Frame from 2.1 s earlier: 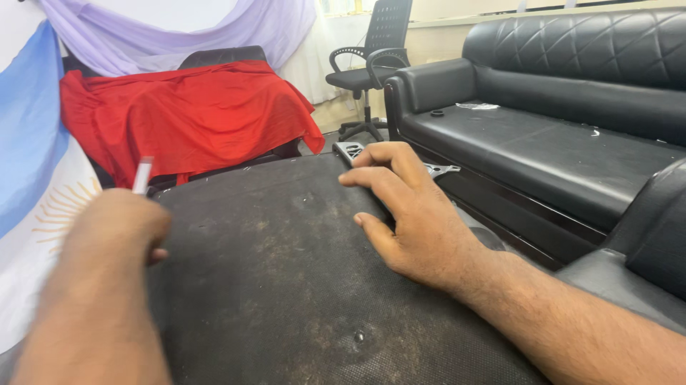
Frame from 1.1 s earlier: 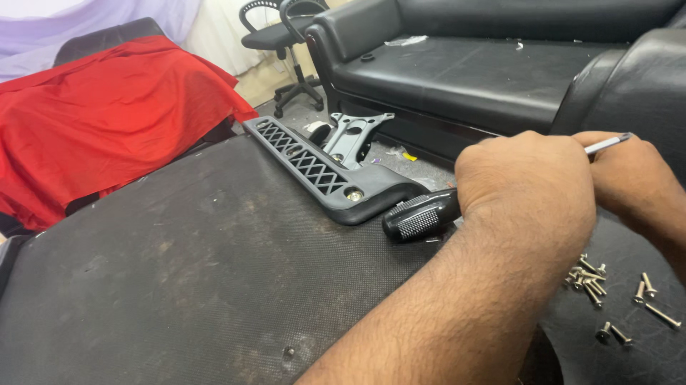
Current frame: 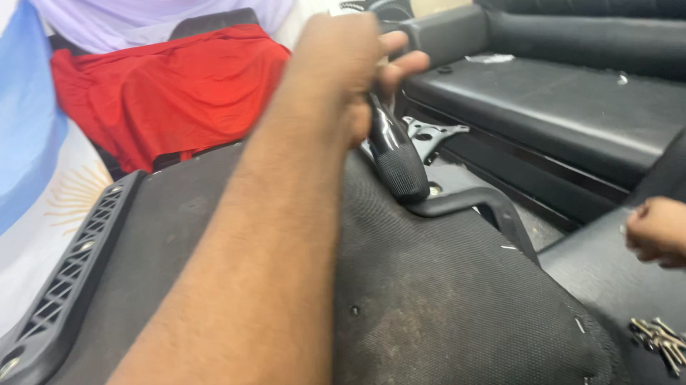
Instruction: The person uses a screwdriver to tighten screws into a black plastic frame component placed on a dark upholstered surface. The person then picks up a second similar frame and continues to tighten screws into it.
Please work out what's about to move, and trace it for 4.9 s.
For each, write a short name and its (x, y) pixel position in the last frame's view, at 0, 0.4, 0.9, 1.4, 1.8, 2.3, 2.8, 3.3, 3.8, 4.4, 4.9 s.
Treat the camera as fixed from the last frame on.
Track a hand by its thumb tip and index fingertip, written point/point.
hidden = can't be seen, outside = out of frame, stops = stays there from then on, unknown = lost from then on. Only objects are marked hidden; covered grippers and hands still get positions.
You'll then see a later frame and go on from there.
black-handled screwdriver: (381, 115) (200, 189) (12, 248) (73, 236) outside (9, 377) outside outside outside outside (13, 350)
silver screw: (630, 222) (424, 34) (158, 217) (165, 207) (83, 278) (79, 289) (67, 323) hidden hidden hidden hidden
left hand: (369, 43)/(370, 35) (198, 125)/(204, 138) (65, 252)/(32, 280) (125, 256)/(98, 290) outside/(117, 327) (88, 383)/(117, 274) outside/(104, 284) outside/(88, 292) outside/(77, 315) (36, 384)/(83, 294) (59, 343)/(118, 250)
right hand: (614, 226)/(620, 229) (417, 56)/(412, 41) (157, 221)/(151, 217) (169, 219)/(160, 200) (84, 282)/(82, 254) (85, 292)/(78, 265) (76, 320)/(76, 306) (44, 349)/(45, 337) (30, 366)/(47, 352) (34, 329)/(50, 325) (78, 289)/(94, 283)

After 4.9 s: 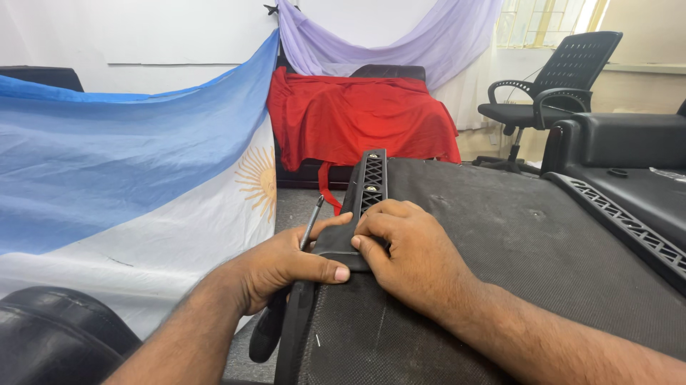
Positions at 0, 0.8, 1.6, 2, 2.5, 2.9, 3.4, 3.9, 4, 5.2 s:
black-handled screwdriver: (293, 267) (266, 285) (264, 287) (264, 287) (262, 293) (261, 293) (227, 184) (337, 204) (345, 197) (343, 134)
left hand: (342, 275)/(350, 225) (314, 291)/(316, 247) (314, 291)/(320, 248) (312, 294)/(321, 250) (315, 297)/(327, 251) (312, 298)/(319, 251) (162, 108)/(225, 115) (263, 159)/(302, 174) (280, 152)/(304, 183) (327, 280)/(330, 249)
right hand: (356, 242)/(361, 242) (321, 260)/(345, 257) (324, 263)/(332, 250) (319, 262)/(335, 252) (320, 246)/(336, 246) (317, 263)/(343, 262) (334, 232)/(327, 227) (350, 225)/(330, 188) (361, 212)/(336, 184) (328, 124)/(365, 12)

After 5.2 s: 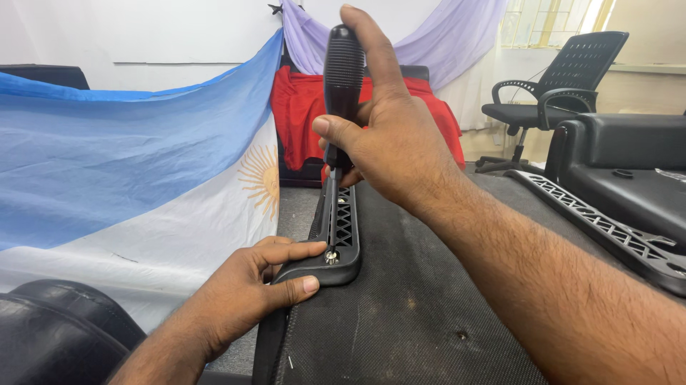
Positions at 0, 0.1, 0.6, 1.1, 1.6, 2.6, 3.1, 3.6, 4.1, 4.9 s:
black-handled screwdriver: (339, 134) (333, 132) (320, 133) (329, 141) (319, 157) (317, 156) (317, 165) (302, 160) (316, 141) (330, 144)
silver screw: (332, 258) (332, 258) (329, 257) (330, 259) (331, 265) (333, 265) (328, 264) (322, 263) (315, 262) (329, 258)
left hand: (324, 281)/(328, 249) (323, 281)/(327, 249) (322, 278)/(329, 251) (336, 236)/(337, 225) (341, 234)/(340, 232) (329, 235)/(327, 244) (334, 241)/(325, 239) (334, 240)/(326, 237) (320, 231)/(313, 217) (332, 230)/(324, 224)
right hand: (323, 124)/(359, 11) (318, 127)/(351, 14) (304, 124)/(324, 14) (314, 133)/(348, 11) (329, 200)/(308, 187) (328, 217)/(313, 214) (325, 225)/(327, 221) (326, 223)/(310, 220) (318, 211)/(306, 210) (328, 210)/(316, 207)

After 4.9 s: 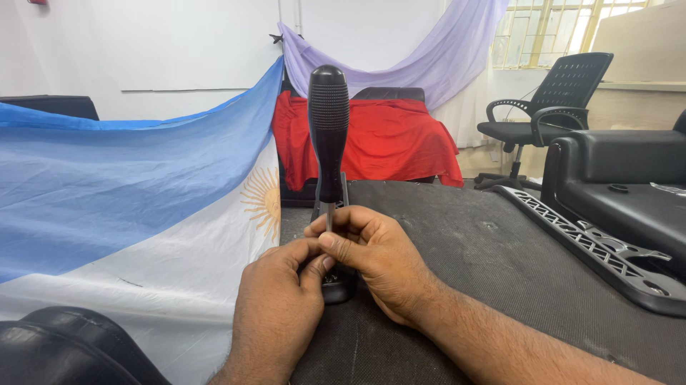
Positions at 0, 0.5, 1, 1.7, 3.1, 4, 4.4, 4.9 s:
left hand: (332, 252)/(325, 246) (337, 252)/(331, 246) (336, 257)/(332, 245) (338, 257)/(333, 248) (346, 249)/(330, 256) (340, 252)/(329, 251) (339, 254)/(334, 252) (349, 254)/(333, 260)
right hand: (328, 233)/(317, 231) (332, 228)/(330, 227) (332, 232)/(321, 230) (336, 228)/(323, 226) (326, 231)/(332, 227) (325, 234)/(335, 230) (335, 228)/(323, 227) (330, 228)/(330, 212)

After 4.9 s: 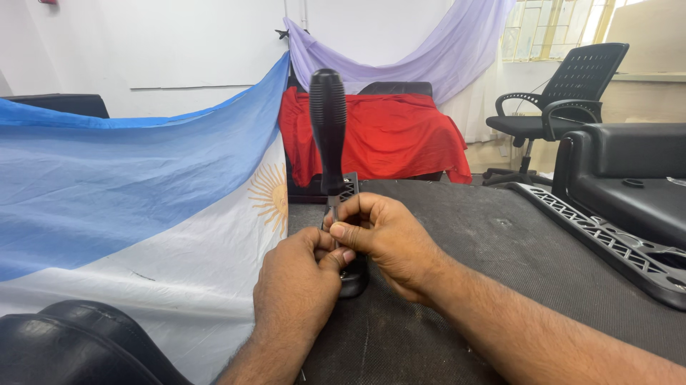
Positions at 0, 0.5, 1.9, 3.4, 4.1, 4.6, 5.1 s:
left hand: (352, 252)/(336, 257) (351, 257)/(344, 261) (350, 252)/(353, 258) stops
right hand: (333, 226)/(332, 210) (326, 181)/(339, 64) (329, 183)/(320, 69) (326, 185)/(323, 67) (330, 173)/(318, 65) (322, 176)/(326, 69) (327, 172)/(330, 63)

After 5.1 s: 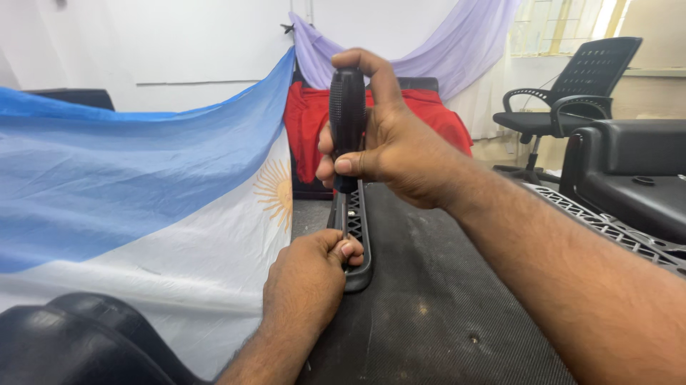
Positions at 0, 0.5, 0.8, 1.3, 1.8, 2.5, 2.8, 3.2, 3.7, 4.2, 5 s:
black-handled screwdriver: (345, 168) (334, 167) (345, 164) (340, 170) (343, 167) (341, 170) (343, 170) (319, 169) (319, 169) (336, 165) (332, 173)
left hand: (350, 239)/(358, 260) (349, 238)/(356, 257) (349, 240)/(357, 255) (350, 239)/(355, 256) (355, 243)/(349, 248) (353, 247)/(344, 246) (350, 246)/(345, 247) (346, 245)/(343, 253) (346, 247)/(343, 250) (350, 243)/(349, 248) (344, 248)/(348, 253)
right hand: (332, 168)/(337, 57) (314, 170)/(319, 63) (335, 160)/(333, 58) (323, 171)/(347, 63) (329, 169)/(325, 55) (331, 176)/(329, 54) (324, 176)/(339, 55) (313, 174)/(291, 61) (322, 168)/(301, 60) (303, 74)/(297, 76) (289, 107)/(306, 115)

